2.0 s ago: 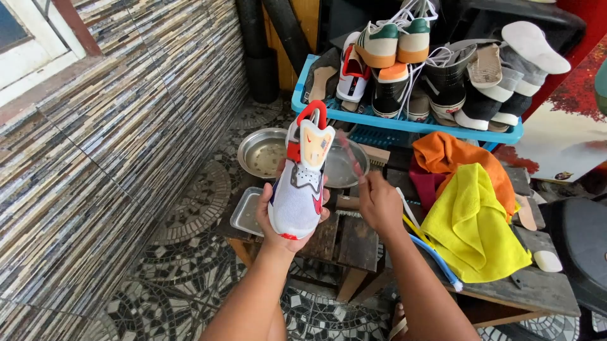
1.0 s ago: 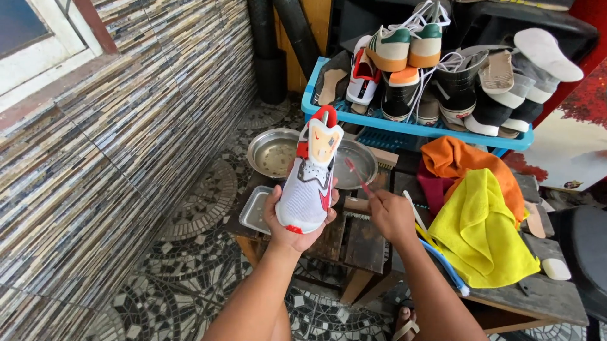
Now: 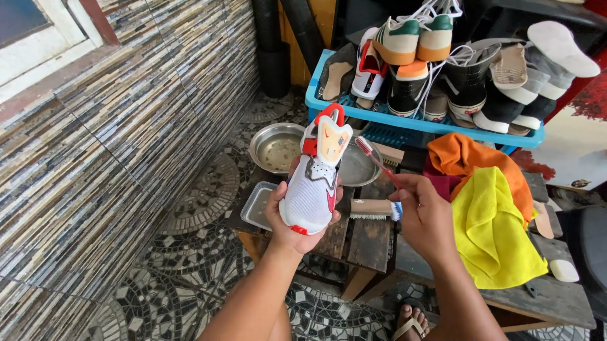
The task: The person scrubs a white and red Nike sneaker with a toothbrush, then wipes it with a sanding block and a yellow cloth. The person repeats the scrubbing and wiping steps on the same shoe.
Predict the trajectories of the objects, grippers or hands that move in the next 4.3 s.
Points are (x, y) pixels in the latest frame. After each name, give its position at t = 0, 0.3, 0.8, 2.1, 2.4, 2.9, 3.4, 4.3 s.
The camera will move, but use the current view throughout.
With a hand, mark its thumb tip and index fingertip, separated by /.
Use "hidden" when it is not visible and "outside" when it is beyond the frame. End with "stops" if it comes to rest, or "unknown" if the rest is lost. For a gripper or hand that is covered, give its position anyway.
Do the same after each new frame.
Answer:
white and red Nike sneaker: (314, 176) (321, 179) (331, 184) (341, 187) (338, 187) (337, 185) (332, 179) (333, 185)
red toothbrush: (385, 170) (377, 192) (355, 225) (372, 208) (359, 222) (351, 232) (370, 206) (368, 206)
left hand: (282, 184)/(301, 156) (287, 183)/(308, 157) (294, 189)/(322, 168) (304, 192)/(324, 160) (296, 186)/(337, 169) (296, 186)/(343, 173) (286, 189)/(337, 172) (295, 195)/(318, 163)
right hand: (406, 192)/(396, 177) (404, 203)/(392, 193) (361, 221)/(364, 212) (376, 205)/(381, 206) (361, 218)/(371, 218) (350, 228)/(356, 225) (374, 203)/(377, 203) (376, 204)/(383, 204)

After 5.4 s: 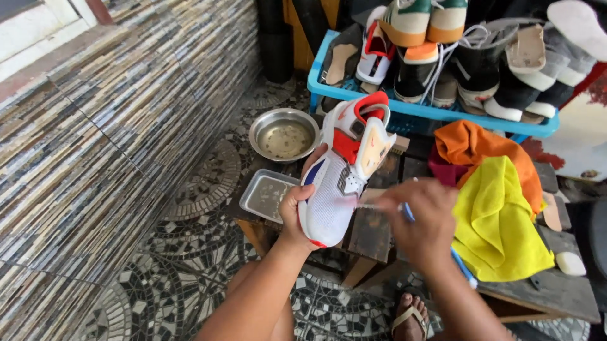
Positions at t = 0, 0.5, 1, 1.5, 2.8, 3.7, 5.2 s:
red toothbrush: (370, 204) (344, 240) (358, 222) (371, 208) (372, 206) (369, 196) (350, 223)
left hand: (312, 186)/(323, 142) (311, 186)/(325, 148) (304, 186)/(325, 149) (302, 186)/(328, 152) (286, 179)/(349, 163) (286, 183)/(338, 163) (290, 176)/(330, 154)
right hand: (378, 201)/(387, 201) (348, 235)/(354, 227) (363, 220)/(372, 215) (377, 207)/(385, 203) (372, 205)/(379, 203) (378, 195)/(380, 196) (352, 222)/(361, 219)

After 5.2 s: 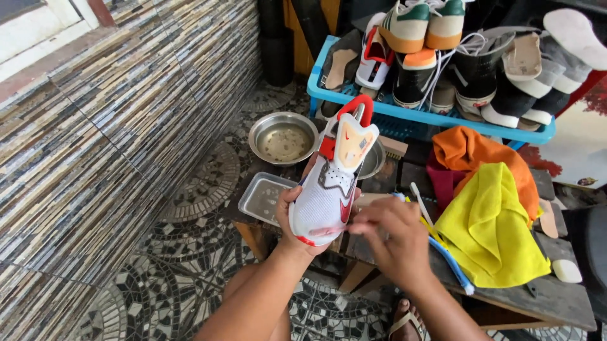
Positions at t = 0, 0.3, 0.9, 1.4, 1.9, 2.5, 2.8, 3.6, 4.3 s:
white and red Nike sneaker: (331, 177) (331, 176) (329, 176) (334, 181) (330, 173) (328, 172) (324, 170) (320, 172) (325, 172)
red toothbrush: (347, 226) (349, 224) (346, 228) (373, 210) (372, 210) (361, 220) (352, 226) (354, 225) (345, 231)
left hand: (288, 180)/(328, 158) (289, 184)/(324, 158) (295, 189)/(319, 153) (302, 186)/(322, 153) (296, 189)/(316, 145) (295, 193)/(302, 145) (290, 193)/(297, 144) (282, 195)/(298, 146) (295, 191)/(307, 150)
right hand: (349, 226)/(358, 223) (354, 218)/(361, 217) (351, 231)/(360, 220) (368, 205)/(376, 209) (372, 205)/(376, 204) (364, 215)/(373, 212) (359, 217)/(367, 214) (355, 222)/(361, 219) (350, 228)/(356, 223)

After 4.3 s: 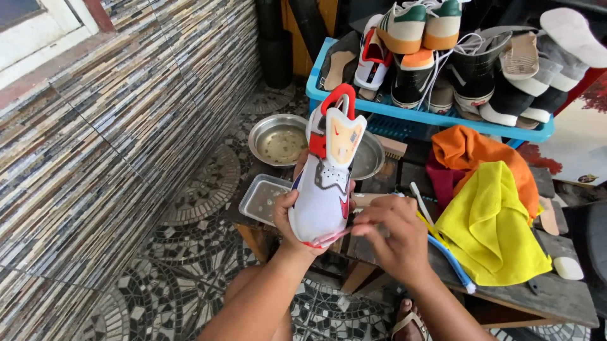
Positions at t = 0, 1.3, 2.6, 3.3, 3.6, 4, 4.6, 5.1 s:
white and red Nike sneaker: (326, 173) (301, 158) (310, 164) (307, 162) (306, 161) (305, 161) (308, 163) (311, 166)
red toothbrush: (347, 231) (382, 212) (357, 227) stops
wooden block brush with white bristles: (369, 201) (369, 201) (355, 140) (349, 149) (357, 120) (355, 138) (358, 140) (370, 129)
left hand: (296, 193)/(308, 151) (274, 180)/(273, 136) (295, 178)/(288, 143) (290, 179)/(283, 145) (287, 178)/(281, 142) (286, 180)/(280, 142) (289, 183)/(283, 143) (283, 175)/(293, 145)
right hand: (352, 229)/(357, 223) (384, 217)/(384, 212) (356, 153)/(365, 138) (349, 156)/(356, 144) (355, 131)/(365, 125) (353, 148)/(365, 148) (361, 141)/(368, 146) (376, 134)/(388, 126)

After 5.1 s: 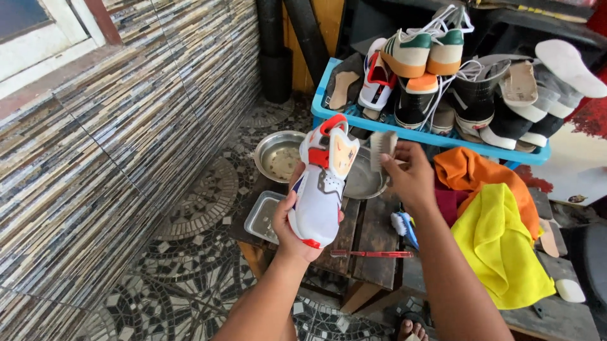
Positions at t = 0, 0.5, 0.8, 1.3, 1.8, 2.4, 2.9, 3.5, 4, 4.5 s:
white and red Nike sneaker: (321, 185) (345, 196) (347, 203) (346, 203) (334, 193) (343, 201) (351, 207) (352, 204) stops
wooden block brush with white bristles: (382, 151) (352, 210) (343, 227) (363, 215) (406, 209) (362, 233) (372, 228) (365, 247) (385, 217) (361, 261)
left hand: (293, 193)/(302, 163) (318, 202)/(328, 174) (321, 204)/(332, 179) (319, 206)/(330, 180) (312, 209)/(308, 166) (317, 201)/(330, 181) (323, 208)/(339, 185) (321, 208)/(337, 181) (320, 206)/(336, 182) (325, 211)/(335, 180)
right hand: (383, 154)/(394, 147) (354, 229)/(361, 201) (344, 244)/(353, 220) (365, 235)/(375, 209) (410, 221)/(420, 191) (385, 242)/(362, 232) (368, 256)/(371, 229) (358, 267)/(359, 258) (369, 246)/(378, 216) (361, 278)/(353, 269)

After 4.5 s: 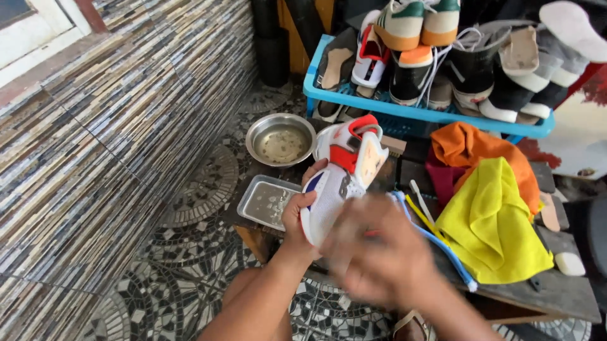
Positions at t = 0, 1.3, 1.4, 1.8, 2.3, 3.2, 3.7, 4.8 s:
white and red Nike sneaker: (340, 182) (344, 180) (340, 179) (330, 180) (325, 178) (333, 181) (332, 182) (314, 174)
wooden block brush with white bristles: (341, 242) (344, 227) (329, 247) (354, 203) (324, 240) (324, 249) (333, 245) (365, 201)
left hand: (311, 194)/(323, 161) (324, 200)/(330, 161) (317, 196)/(325, 162) (298, 189)/(315, 157) (287, 190)/(309, 157) (298, 192)/(318, 162) (298, 197)/(315, 164) (289, 202)/(286, 149)
right hand: (340, 259)/(334, 250) (350, 251)/(348, 242) (315, 288)/(311, 262) (339, 234)/(345, 202) (344, 248)/(341, 219) (325, 287)/(316, 263) (329, 280)/(324, 252) (352, 212)/(360, 190)

